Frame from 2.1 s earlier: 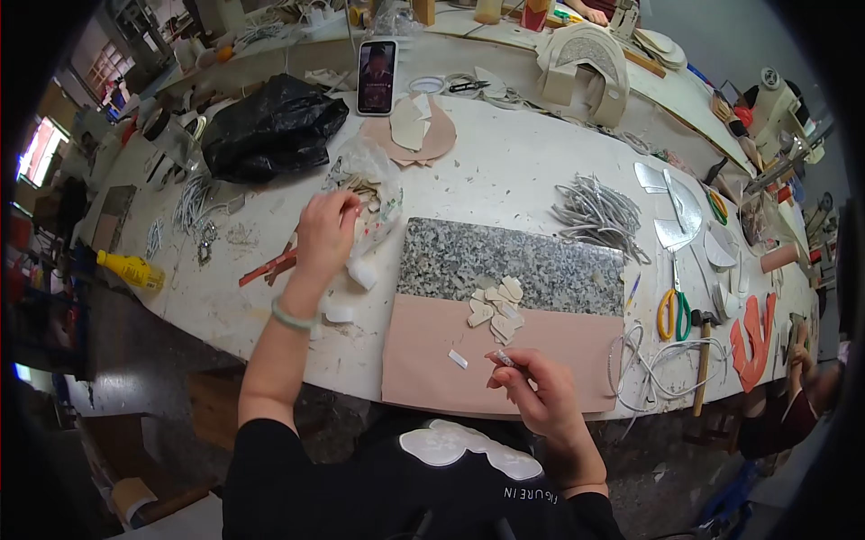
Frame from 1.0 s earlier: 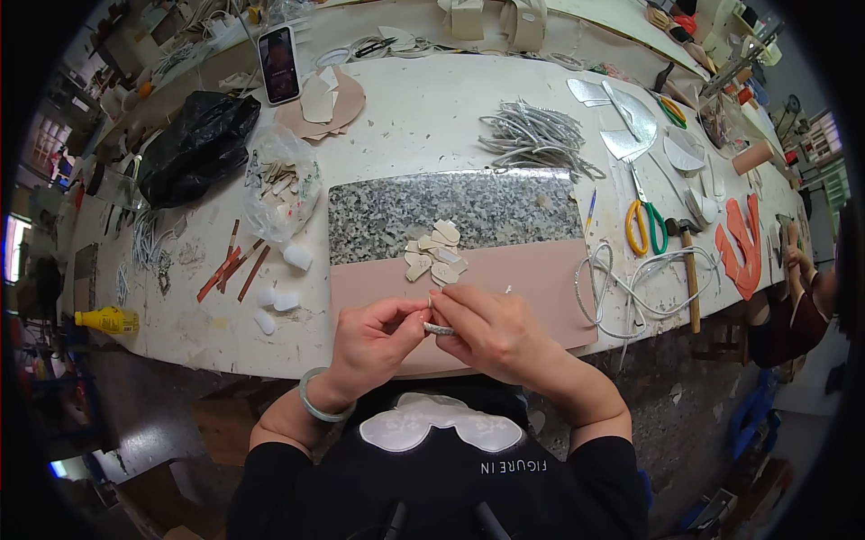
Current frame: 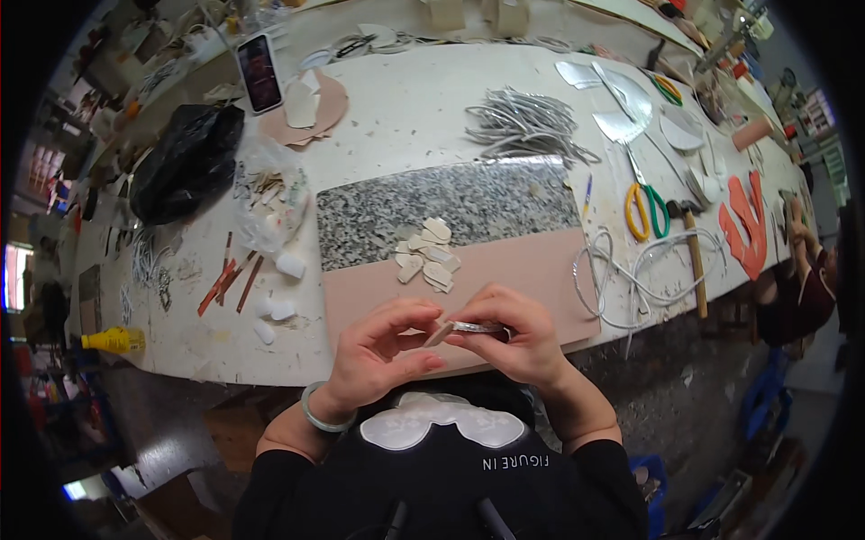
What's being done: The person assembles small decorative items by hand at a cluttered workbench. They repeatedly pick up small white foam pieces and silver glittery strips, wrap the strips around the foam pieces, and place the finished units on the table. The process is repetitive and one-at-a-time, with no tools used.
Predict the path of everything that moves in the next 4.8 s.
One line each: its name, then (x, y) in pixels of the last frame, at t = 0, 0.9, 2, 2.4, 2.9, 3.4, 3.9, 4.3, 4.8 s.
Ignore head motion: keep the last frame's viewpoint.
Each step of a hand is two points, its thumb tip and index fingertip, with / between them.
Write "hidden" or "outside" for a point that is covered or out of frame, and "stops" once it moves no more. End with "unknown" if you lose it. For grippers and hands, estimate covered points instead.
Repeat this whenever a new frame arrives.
short silver cord: (480, 328) (471, 340) (485, 317) (559, 262) (548, 258) stops
short silver cord: hidden hidden hidden hidden hidden hidden (468, 313) (455, 309) (446, 242)
beige rounded tab: (439, 333) (426, 341) (460, 306) (513, 251) stops
left hand: (434, 355)/(437, 315) (423, 341)/(430, 329) (342, 286)/(337, 255) (289, 272)/(285, 264) (297, 271)/(294, 266) (332, 273)/(327, 256) (398, 282)/(399, 262) (403, 283)/(396, 265) (412, 251)/(408, 234)
right hand: (453, 341)/(455, 317) (458, 351)/(454, 340) (484, 319)/(490, 314) (531, 258)/(535, 246) (536, 136)/(537, 133) (517, 216)/(508, 200) (460, 319)/(459, 299) (451, 310)/(443, 292) (453, 242)/(446, 221)

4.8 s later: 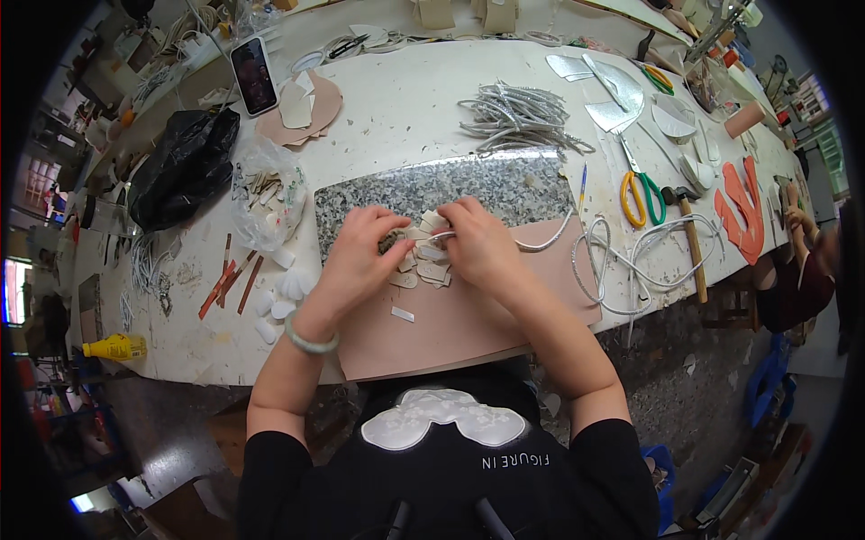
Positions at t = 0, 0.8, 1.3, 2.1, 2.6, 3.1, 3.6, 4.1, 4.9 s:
short silver cord: (443, 236) (452, 243) (434, 288) (506, 337) (483, 303) (467, 324) (466, 326) (466, 326) (465, 350)
beige rounded tab: hidden (392, 236) (401, 280) (433, 305) (433, 316) (430, 328) (429, 327) (429, 329) (423, 351)
left hand: (409, 246)/(405, 229) (384, 245)/(384, 232) (388, 287)/(400, 284) (402, 310)/(415, 301) (426, 326)/(435, 305) (426, 331)/(435, 318) (426, 328)/(434, 316) (425, 329)/(431, 315) (294, 301)/(291, 281)
right hand: (450, 236)/(442, 215) (448, 244)/(437, 229) (430, 287)/(411, 270) (479, 349)/(480, 339) (475, 325)/(469, 294) (465, 328)/(461, 319) (459, 331)/(455, 323) (457, 332)/(453, 324) (439, 363)/(449, 353)

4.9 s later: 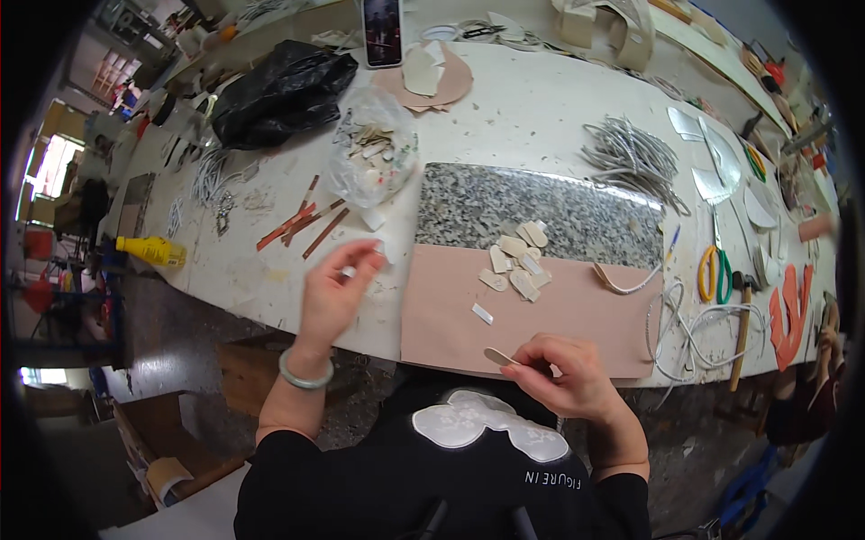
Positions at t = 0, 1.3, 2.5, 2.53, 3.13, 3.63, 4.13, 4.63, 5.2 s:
short silver cord: (538, 367) (528, 329) (502, 329) (502, 326) (564, 312) (535, 329) (551, 324) (538, 355) (527, 359)
beige rounded tab: (497, 356) (505, 331) (480, 332) (481, 331) (546, 313) (505, 336) (534, 325) (511, 365) (501, 367)
white rounded foam piece: (380, 252) (489, 314) (474, 310) (475, 309) (468, 282) (468, 287) (505, 316) (492, 342) (484, 312)
left hand: (373, 264)/(375, 243) (469, 318)/(487, 294) (468, 299)/(477, 284) (468, 297)/(477, 283) (448, 271)/(457, 260) (461, 281)/(470, 267) (487, 320)/(502, 304) (484, 319)/(506, 322) (495, 315)/(511, 304)
right hand: (509, 373)/(521, 366) (497, 323)/(496, 297) (503, 328)/(486, 294) (503, 327)/(486, 294) (547, 315)/(543, 289) (509, 331)/(499, 305) (517, 321)/(520, 284) (525, 346)/(512, 325) (513, 348)/(498, 325)

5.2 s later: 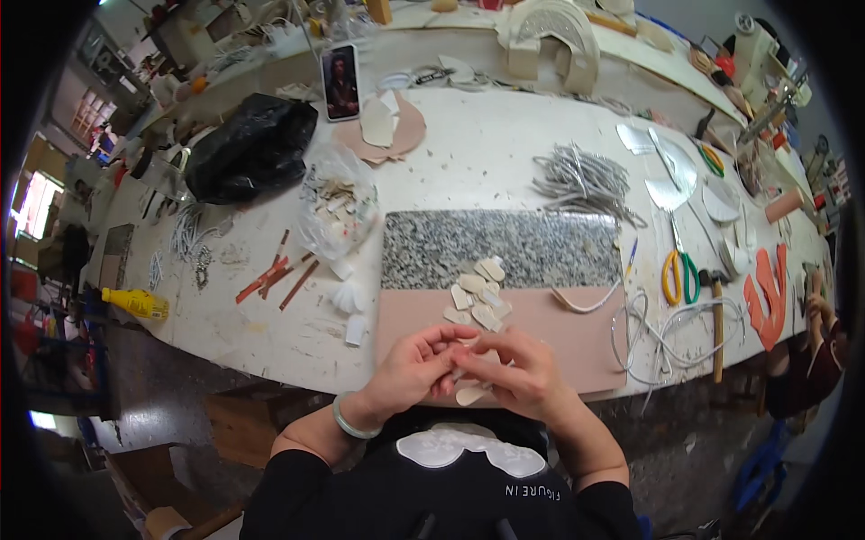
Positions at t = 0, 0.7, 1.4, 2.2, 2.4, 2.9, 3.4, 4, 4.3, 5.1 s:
short silver cord: (597, 305) (597, 305) (597, 305) (597, 305) (597, 305) (597, 305) (594, 308) (583, 328) (566, 364) (541, 363)
short silver cord: (495, 383) (540, 351) (512, 369) (507, 365) (507, 364) (513, 345) (452, 171) (460, 174) stops
beige rounded tab: (560, 296) (560, 296) (560, 296) (560, 296) (560, 296) (560, 296) (562, 296) (551, 315) (537, 364) (508, 365)
beige rounded tab: (470, 394) (519, 347) (469, 368) (466, 360) (465, 361) hidden hidden hidden hidden hidden
white rounded foam piece: (448, 345) (436, 315) (469, 363) (467, 358) (467, 358) (478, 333) (416, 167) (417, 176) stops
white rounded foam piece: hidden (511, 327) (512, 328) (512, 328) (512, 328) (512, 328) (512, 328) (510, 337) (515, 336) (505, 360)
left hand: (460, 347)/(475, 336) (426, 320)/(433, 298) (456, 348)/(477, 342) (466, 360)/(475, 343) (466, 357)/(476, 341) (462, 324)/(472, 306) (419, 165)/(417, 153) (502, 340)/(529, 332) (513, 342)/(530, 325) (501, 355)/(516, 344)
right hand: (481, 375)/(462, 356) (527, 361)/(518, 333) (498, 370)/(503, 365) (495, 364)/(499, 361) (493, 364)/(498, 360) (511, 343)/(510, 333) (562, 308)/(568, 295) (564, 333)/(561, 307) (556, 368)/(551, 352) (531, 363)/(540, 354)

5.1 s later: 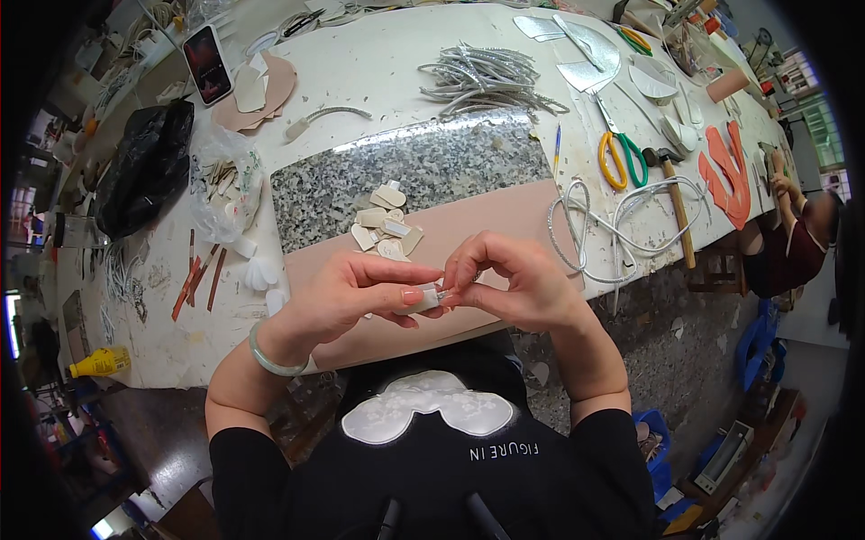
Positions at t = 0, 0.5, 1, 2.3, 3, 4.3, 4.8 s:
short silver cord: (466, 290) (467, 289) (435, 217) (335, 107) stops
short silver cord: hidden hidden hidden (455, 101) (383, 236) (458, 238) (403, 229)
white rounded foam piece: (423, 297) (423, 296) (398, 233) (300, 134) stops
long looped silver cord: (620, 224) (620, 224) (620, 224) (620, 224) (634, 227) (623, 206) (623, 206)
left hand: (414, 292)/(434, 275) (418, 303)/(434, 276) (381, 239)/(394, 210) (352, 183)/(350, 149) (319, 236)/(330, 219) (379, 235)/(377, 214) (380, 230)/(386, 222)
right hand: (456, 293)/(461, 280) (454, 292)/(460, 280) (465, 243)/(478, 218) (478, 110)/(478, 102) (583, 276)/(591, 245) (463, 249)/(459, 233) (408, 228)/(395, 210)

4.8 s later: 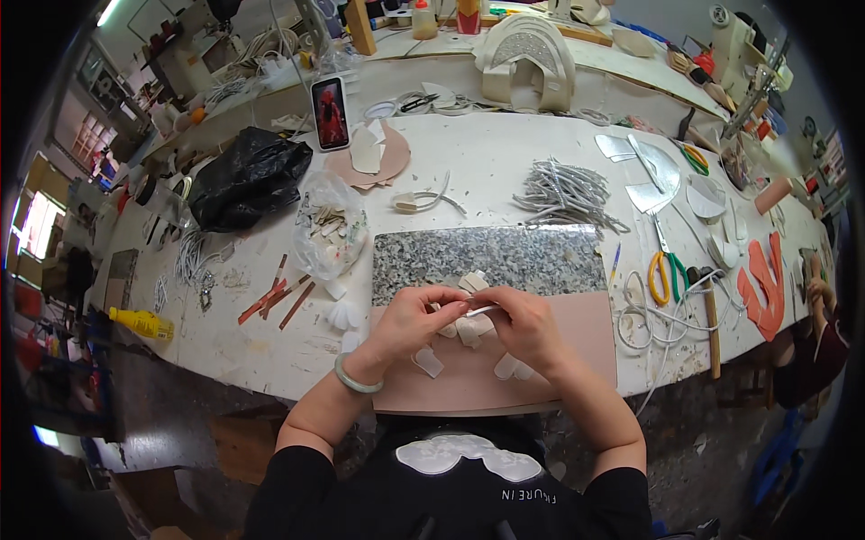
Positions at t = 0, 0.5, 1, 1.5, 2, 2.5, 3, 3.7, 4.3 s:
short silver cord: (481, 310) (489, 330) (527, 375) (517, 334) (502, 358) (500, 361) (499, 361) (514, 363) (488, 383)
beige rounded tab: (453, 310) (465, 321) (479, 343) (466, 350) (465, 354) (462, 351) (460, 350) (479, 353) (447, 382)
white rounded foam piece: (428, 362) (428, 362) (428, 362) (428, 362) (428, 362) (428, 362) (428, 362) (428, 362) (446, 362)
left hand: (462, 307)/(467, 302) (459, 322)/(464, 316) (457, 342)/(463, 344) (468, 359)/(476, 340) (464, 360)/(471, 342) (466, 363)/(473, 336) (465, 362)/(470, 329) (425, 342)/(422, 308) (436, 356)/(448, 347)
right hand: (485, 311)/(479, 294) (489, 326)/(481, 314) (502, 360)/(506, 349) (508, 356)/(505, 335) (500, 361)/(495, 358) (496, 362)/(494, 361) (494, 361)/(491, 362) (493, 363)/(493, 364) (477, 386)/(471, 371)

